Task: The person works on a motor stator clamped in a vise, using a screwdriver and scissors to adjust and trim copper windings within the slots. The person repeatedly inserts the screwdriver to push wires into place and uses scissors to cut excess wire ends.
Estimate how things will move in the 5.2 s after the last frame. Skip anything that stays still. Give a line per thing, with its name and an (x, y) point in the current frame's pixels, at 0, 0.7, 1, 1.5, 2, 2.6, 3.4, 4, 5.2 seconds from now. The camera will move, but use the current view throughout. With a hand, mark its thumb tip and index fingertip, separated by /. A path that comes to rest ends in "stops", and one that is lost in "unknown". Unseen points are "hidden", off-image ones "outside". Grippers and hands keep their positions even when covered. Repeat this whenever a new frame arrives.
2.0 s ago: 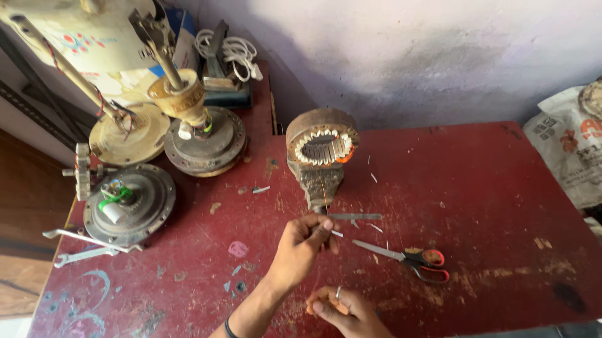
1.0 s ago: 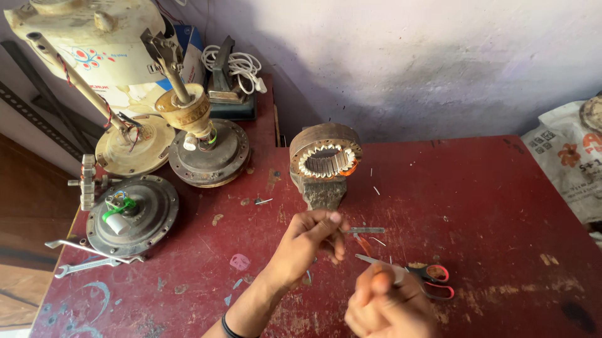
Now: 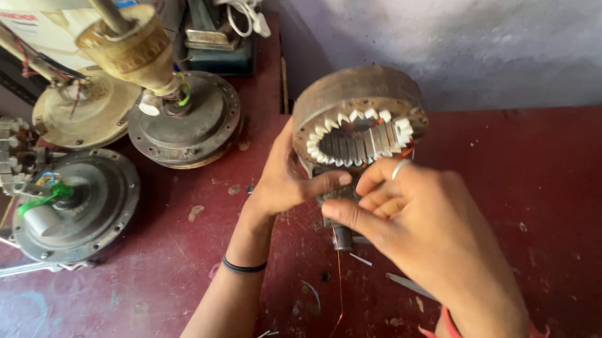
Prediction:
loose strand of copper wire: (339, 261) (343, 290) (346, 267) (315, 314) (309, 301) (399, 276) (370, 289) (373, 256) (354, 254)
left hand: (348, 183)/(332, 113) (351, 185)/(341, 139) (352, 187)/(342, 140) (347, 185)/(341, 144) (346, 183)/(337, 138) (349, 184)/(341, 143) (371, 191)/(334, 117) (358, 188)/(338, 128) (319, 171)/(337, 131)
right hand: (330, 213)/(358, 205) (327, 233)/(348, 259) (326, 261)/(358, 275) outside/(379, 274) (343, 210)/(356, 205) (381, 249)/(382, 231) (363, 317)/(356, 301) (369, 181)/(359, 166) (362, 187)/(370, 165)

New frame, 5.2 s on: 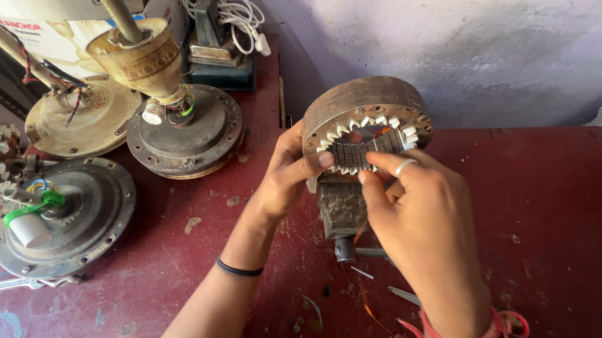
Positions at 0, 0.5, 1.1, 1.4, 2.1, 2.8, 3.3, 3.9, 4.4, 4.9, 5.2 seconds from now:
loose strand of copper wire: (359, 239) (364, 239) (370, 268) (353, 264) (381, 261) (375, 209) (382, 202) (388, 201) (386, 200) stops
left hand: (326, 160)/(341, 126) (329, 162)/(343, 152) (341, 170)/(340, 156) (329, 161)/(343, 149) (321, 159)/(338, 135) (334, 189)/(343, 144) (343, 182)/(347, 121) (340, 187)/(347, 128) (342, 186)/(350, 123) (342, 184)/(343, 120) (342, 193)/(345, 122)
right hand: (366, 176)/(373, 156) (354, 175)/(356, 150) (340, 184)/(346, 174) (330, 172)/(339, 167) (343, 178)/(344, 170) (345, 204)/(342, 179) (358, 207)/(356, 182) (374, 195)/(381, 180) (370, 182)/(372, 175) (373, 180)/(374, 176) (378, 191)/(382, 183)

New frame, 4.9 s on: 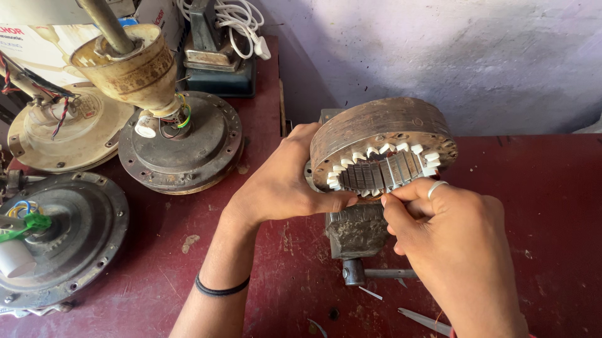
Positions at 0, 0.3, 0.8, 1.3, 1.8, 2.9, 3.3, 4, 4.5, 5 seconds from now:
loose strand of copper wire: (395, 221) (394, 220) (390, 223) (397, 214) (392, 217) (392, 253) (392, 253) (392, 253) (398, 259) (412, 261)
left hand: (352, 205)/(353, 134) (351, 214)/(355, 136) (341, 217)/(357, 158) (356, 207)/(358, 140) (352, 201)/(361, 136) (355, 211)/(357, 125) (357, 209)/(357, 128) (354, 202)/(360, 126) (358, 197)/(367, 141) (360, 199)/(367, 144)
right hand: (386, 201)/(386, 196) (390, 211)/(394, 202) (369, 225)/(363, 204) (390, 221)/(379, 196) (378, 236)/(377, 213) (376, 194)/(392, 134) (381, 203)/(383, 143) (498, 181)/(513, 160) (386, 201)/(375, 192) (388, 200)/(377, 193)

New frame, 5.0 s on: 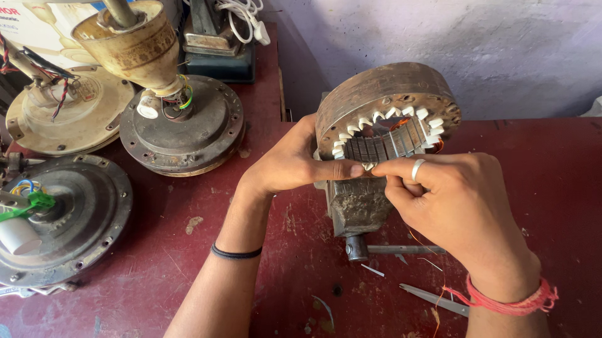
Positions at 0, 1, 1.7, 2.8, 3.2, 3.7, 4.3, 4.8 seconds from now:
scissors with red and black handles: (459, 309) (459, 309) (459, 309) (459, 309) (459, 309) (459, 309) (456, 294) (507, 152)
loose strand of copper wire: (412, 235) (396, 232) (400, 237) (400, 237) (392, 234) (372, 275) stops
left hand: (361, 175)/(368, 123) (362, 182)/(369, 118) (359, 187)/(368, 127) (353, 186)/(361, 116) (352, 185)/(361, 109) (351, 185)/(359, 109) (352, 187)/(354, 104) (353, 191)/(359, 116)
right hand: (388, 175)/(378, 168) (390, 186)/(405, 187) (383, 177)/(398, 189) (383, 191)/(406, 221) (379, 193)/(406, 221) (424, 207)/(430, 214) (455, 302)/(456, 293) (496, 168)/(467, 153)

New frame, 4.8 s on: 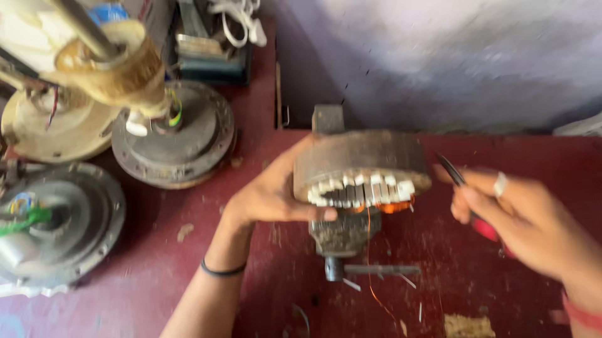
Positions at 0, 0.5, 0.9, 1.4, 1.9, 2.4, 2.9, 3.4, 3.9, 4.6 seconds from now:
scissors with red and black handles: (470, 199) (413, 136) hidden hidden hidden hidden (425, 179) (411, 275) stops
left hand: (330, 221)/(340, 149) (327, 228)/(327, 141) (329, 224)/(334, 153) (326, 226)/(331, 158) (327, 228)/(333, 163) (322, 227)/(332, 152) (314, 207)/(311, 154) (320, 217)/(321, 172) (319, 221)/(319, 157) (321, 222)/(322, 160)
right hand: (469, 200)/(446, 180) (413, 152)/(384, 139) (390, 158)/(366, 165) (381, 161)/(366, 159) (375, 163)/(356, 162) (373, 162)/(369, 167) (422, 193)/(415, 179) (425, 261)/(431, 217) (355, 231)/(357, 159) (347, 212)/(348, 172)

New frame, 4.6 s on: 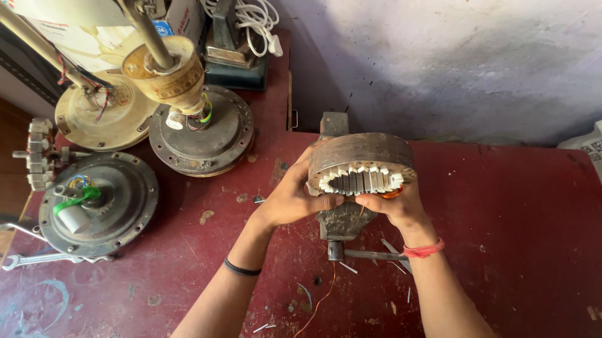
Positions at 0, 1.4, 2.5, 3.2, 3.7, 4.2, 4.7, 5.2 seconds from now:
loose strand of copper wire: (333, 280) (314, 305) (313, 297) (318, 295) stops
left hand: (340, 204)/(343, 152) (342, 208)/(348, 165) (335, 196)/(343, 157) (340, 197)/(341, 153) (341, 199)/(342, 153) stops
right hand: (362, 198)/(364, 164) (347, 231)/(357, 210) (331, 219)/(344, 207) (362, 216)/(370, 208) (361, 197)/(406, 162) (358, 194)/(396, 157) (364, 193)/(400, 156) (364, 195)/(402, 161)

